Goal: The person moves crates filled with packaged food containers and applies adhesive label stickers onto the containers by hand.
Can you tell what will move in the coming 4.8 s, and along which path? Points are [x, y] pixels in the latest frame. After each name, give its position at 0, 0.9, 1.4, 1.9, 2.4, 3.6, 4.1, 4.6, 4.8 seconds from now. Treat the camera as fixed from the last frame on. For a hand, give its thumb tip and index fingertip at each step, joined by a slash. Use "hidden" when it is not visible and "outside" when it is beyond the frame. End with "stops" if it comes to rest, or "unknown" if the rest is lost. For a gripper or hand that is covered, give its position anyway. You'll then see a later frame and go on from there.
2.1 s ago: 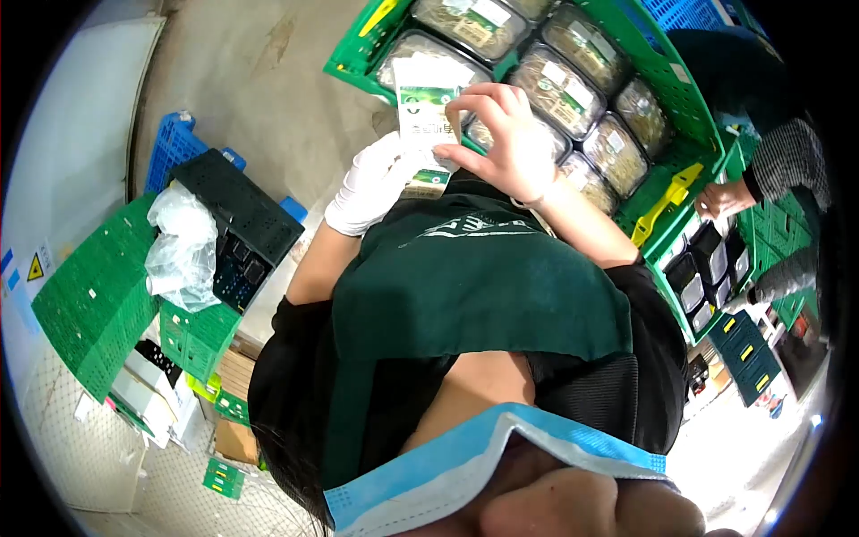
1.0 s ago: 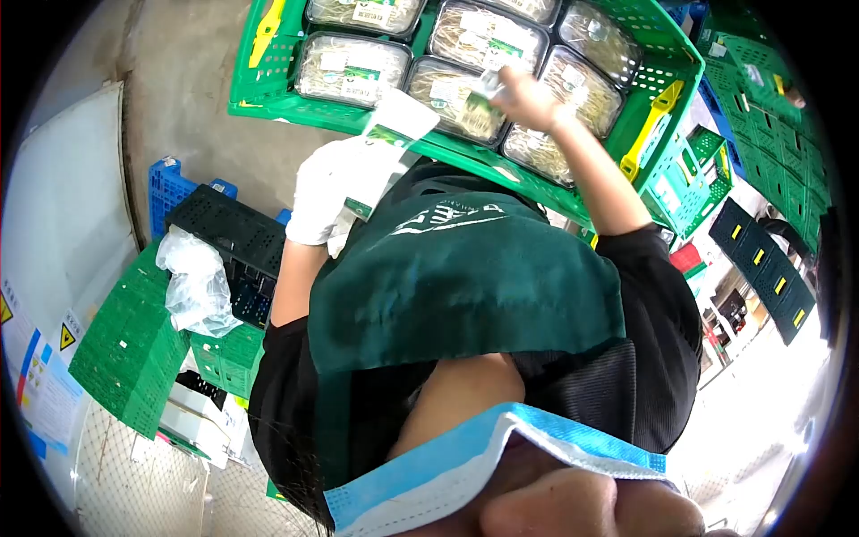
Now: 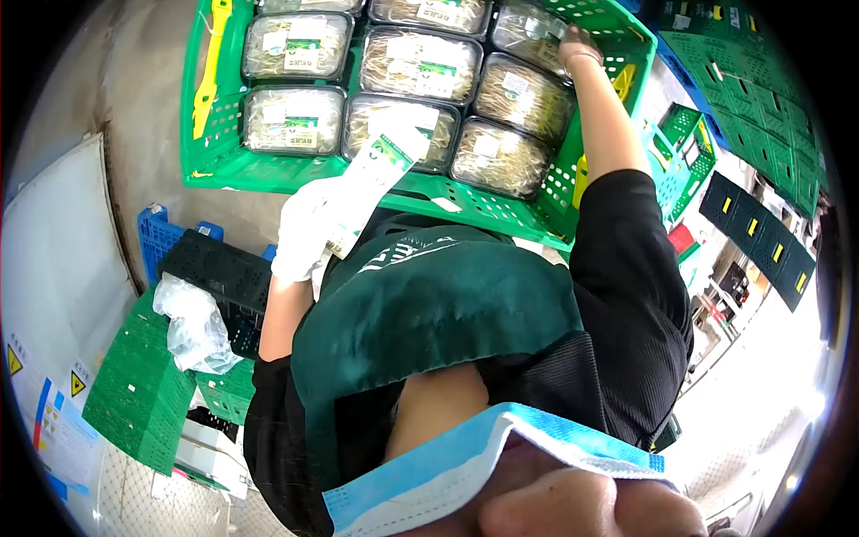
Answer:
strip of green and white label stickers: [369, 181] [369, 196] [382, 227] [313, 194] [218, 104] [652, 195] [390, 269] [128, 408] [109, 399]
green crate of sprout containers: [419, 83] [419, 83] [419, 83] [419, 83] [407, 80] [663, 184] [666, 203] hidden hidden
left hand: [337, 198]/[344, 185] [346, 197]/[354, 181] [378, 211]/[387, 185] [293, 206]/[298, 192] [201, 60]/[206, 53] [678, 177]/[675, 177] [370, 284]/[384, 239] [125, 412]/[126, 420] [103, 408]/[106, 403]
right hand: [563, 44]/[572, 26] [559, 103]/[560, 90] [406, 214]/[407, 194] [529, 156]/[529, 143] [547, 144]/[581, 124] [702, 271]/[705, 273] [682, 287]/[684, 282] outside unknown

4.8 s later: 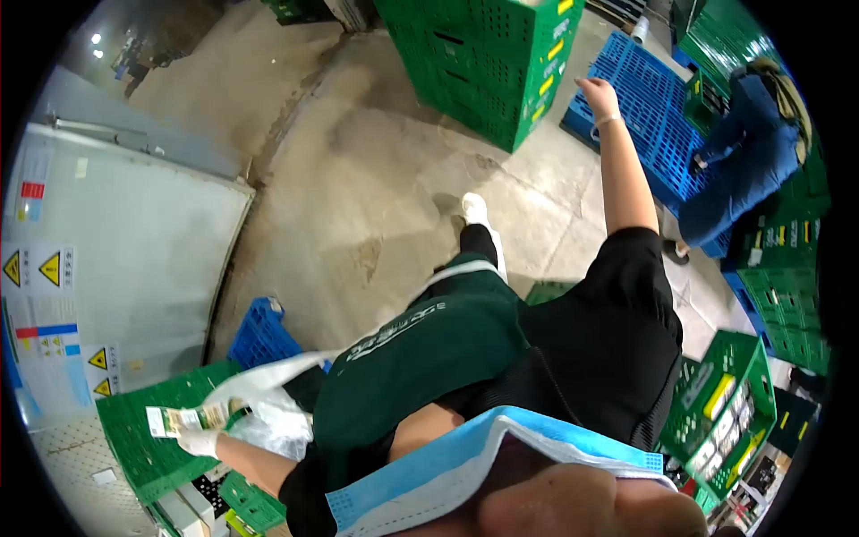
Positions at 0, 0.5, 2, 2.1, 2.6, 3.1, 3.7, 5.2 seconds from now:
strip of green and white label stickers: [188, 419] [252, 239] outside [386, 1] [396, 12] [328, 25] [314, 43] [366, 18]
green crate of sprout containers: hidden outside [499, 57] [494, 56] [507, 72] stops
green and white label sticker: hidden hidden hidden hidden hidden [334, 32] [402, 28] [406, 22]
left hand: [174, 420]/[178, 417] [233, 221]/[237, 224] outside outside outside [323, 35]/[331, 34] [307, 43]/[312, 45] [358, 17]/[364, 19]
right hand: [575, 79]/[586, 83] outside/[561, 2] [610, 78]/[613, 94] [611, 79]/[614, 94] [624, 82]/[648, 112] [341, 6]/[348, 1] [407, 19]/[416, 6] outside

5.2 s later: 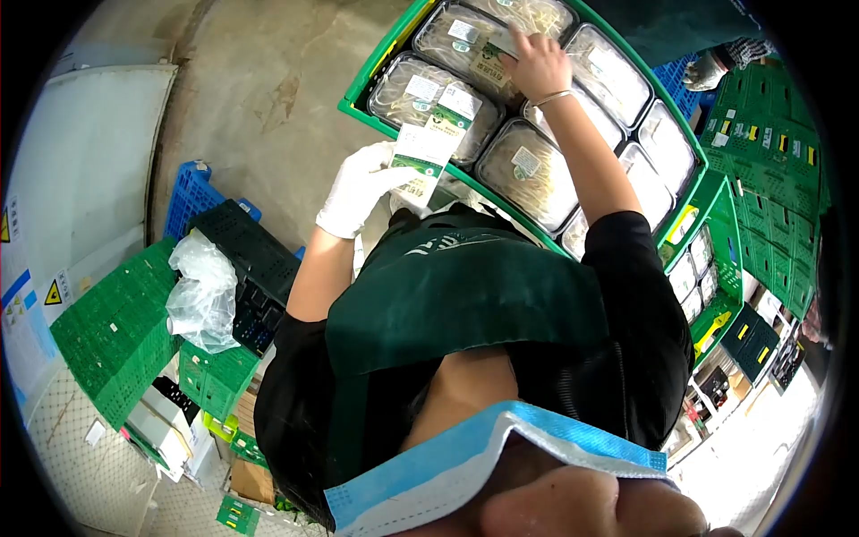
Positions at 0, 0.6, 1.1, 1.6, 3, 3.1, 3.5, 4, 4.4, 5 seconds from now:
strip of green and white label stickers: [419, 166] [447, 127] [485, 159] [527, 176] [492, 288] [488, 277] [478, 292] [566, 293] [593, 308] [585, 278]
green and white label sticker: hidden hidden hidden hidden [494, 275] [548, 220] [548, 192] stops
green and white label sticker: hidden hidden hidden hidden hidden hidden [489, 282] [654, 266] [639, 264] [620, 260]
green and white label sticker: hidden hidden hidden hidden hidden hidden hidden [576, 283] [619, 292] [647, 203]
left hand: [408, 171]/[410, 152] [420, 137]/[422, 129] [465, 151]/[471, 135] [511, 171]/[517, 171] [489, 267]/[488, 261] [470, 276]/[472, 268] [463, 288]/[472, 269] [558, 300]/[549, 289] [596, 297]/[596, 274] [577, 284]/[576, 273]
right hand: [505, 53]/[526, 37] [544, 19]/[545, 4] [532, 144]/[532, 117] [630, 89]/[647, 79] [527, 264]/[529, 256] [563, 228]/[568, 219] [536, 252]/[559, 222] [655, 261]/[663, 248] [632, 301]/[634, 278] [652, 204]/[669, 193]

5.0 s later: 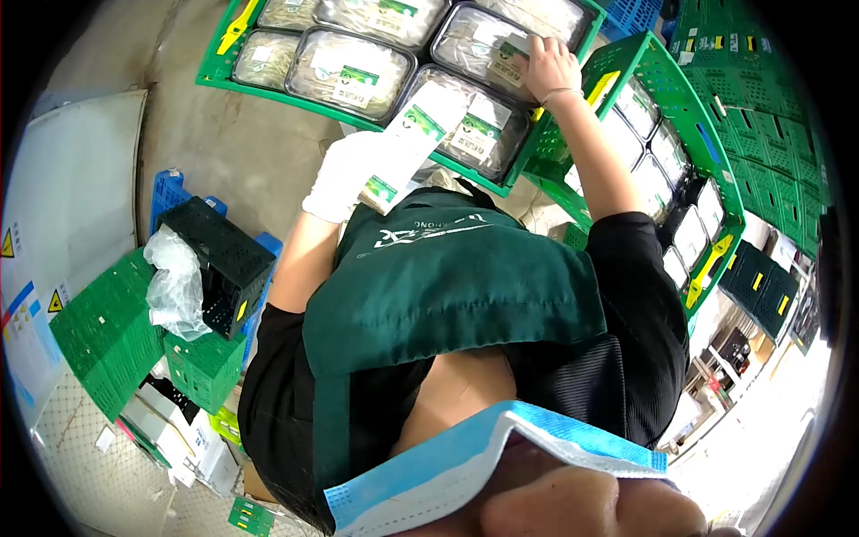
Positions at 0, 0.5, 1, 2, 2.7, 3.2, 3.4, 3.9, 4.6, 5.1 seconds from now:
strip of green and white label stickers: [407, 148] [450, 147] [297, 134] [180, 142] [201, 113] [216, 90] [218, 83] [241, 54] [269, 55] [297, 61]
left hand: [390, 154]/[393, 145] [447, 132]/[445, 127] [302, 150]/[311, 135] [170, 148]/[178, 139] [200, 97]/[208, 94] [204, 96]/[211, 90] [204, 88]/[212, 78] [219, 69]/[225, 65] [274, 36]/[279, 35] [279, 57]/[290, 53]
right hand: [517, 57]/[538, 38] [483, 121]/[485, 108] [546, 21]/[562, 4] [269, 60]/[278, 34] [219, 54]/[233, 46] outside [275, 10]/outside outside [290, 28]/[295, 25] outside

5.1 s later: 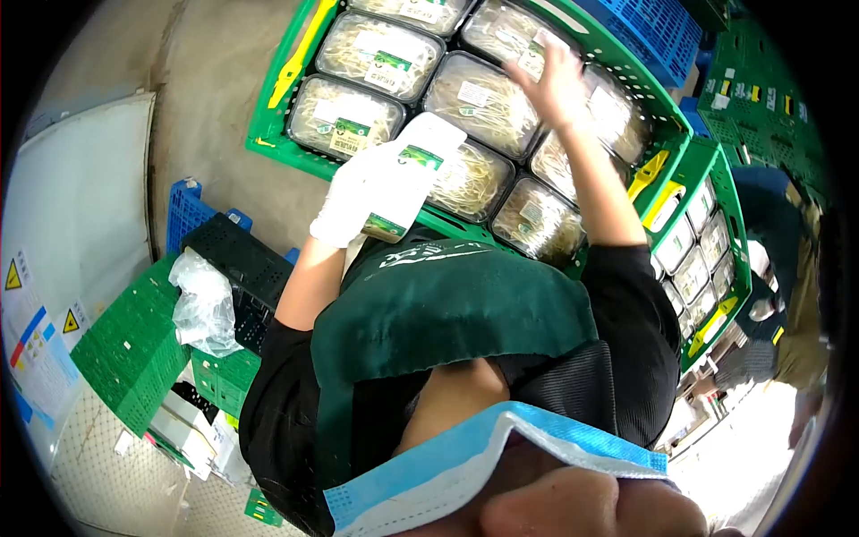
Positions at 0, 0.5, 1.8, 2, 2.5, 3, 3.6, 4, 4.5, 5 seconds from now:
strip of green and white label stickers: [409, 175] [436, 198] [371, 226] [363, 229] [447, 294] [485, 272] [510, 271] [506, 259] [517, 278] [441, 209]
green and white label sticker: [419, 158] [500, 128] [504, 116] stops
green and white label sticker: hidden [440, 188] [492, 167] [467, 183] stops
left hand: [388, 168]/[397, 158] [408, 205]/[410, 200] [365, 238]/[359, 220] [350, 242]/[350, 225] [444, 275]/[445, 264] [464, 267]/[469, 250] [498, 291]/[497, 277] [485, 257]/[488, 247] [513, 269]/[519, 244] [431, 202]/[434, 192]
right hand: [512, 68]/[533, 43] [504, 119]/[513, 104] [494, 158]/[510, 144] [474, 184]/[485, 156] [484, 276]/[492, 265] [563, 245]/[575, 220] [617, 184]/[623, 172] [620, 185]/[622, 169] [555, 273]/[556, 256] [641, 122]/[648, 108]

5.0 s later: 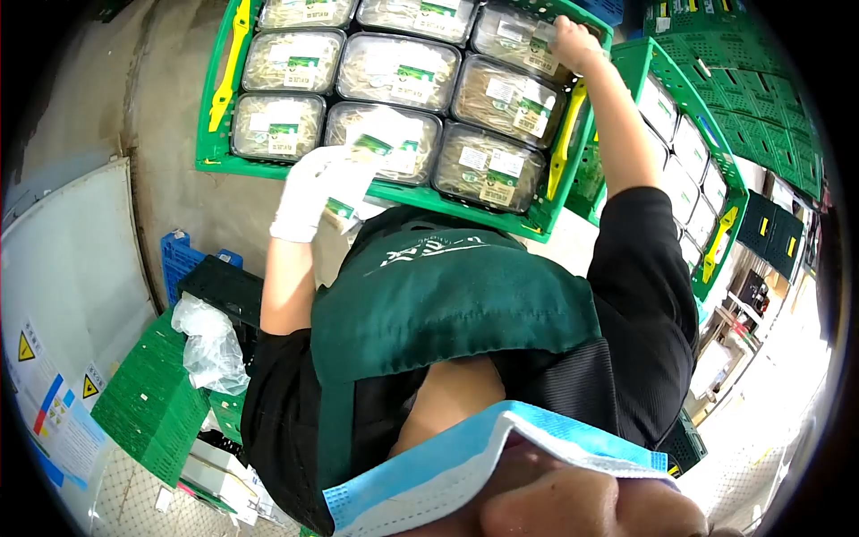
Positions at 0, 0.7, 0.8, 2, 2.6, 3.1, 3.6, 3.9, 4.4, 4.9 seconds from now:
strip of green and white label stickers: [360, 168] [349, 103] [349, 96] [708, 289] [634, 202] [247, 175] [243, 136] [236, 159] [234, 116] [362, 190]
pair of sprout containers: [392, 106] [392, 106] [395, 103] [729, 225] [652, 186] [669, 222] stops
pair of sprout containers: [497, 134] [495, 132] [495, 133] [741, 280] [712, 250] stops
pair of sprout containers: [285, 94] [285, 94] [285, 94] [285, 94] [285, 94] [285, 94] [295, 94] [292, 96] [292, 88] [413, 96]
pair of sprout containers: [470, 24] [470, 24] [470, 24] [470, 24] [470, 24] [470, 24] [464, 25] [458, 26] [455, 31] [690, 129]
left hand: [346, 163]/[350, 155] [364, 100]/[345, 100] [360, 82]/[340, 87] [751, 244]/[755, 241] [666, 214]/[664, 209] [231, 133]/[238, 152] [260, 83]/[243, 81] [249, 84]/[228, 86] [258, 94]/[250, 82] [360, 112]/[329, 140]
right hand: [557, 38]/[559, 24] [523, 136]/[548, 143] [531, 141]/[551, 148] [767, 290]/[762, 287] [717, 220]/[715, 221] [607, 87]/[604, 82] [466, 0]/outside outside [465, 16]/[478, 13] [719, 160]/[728, 169]

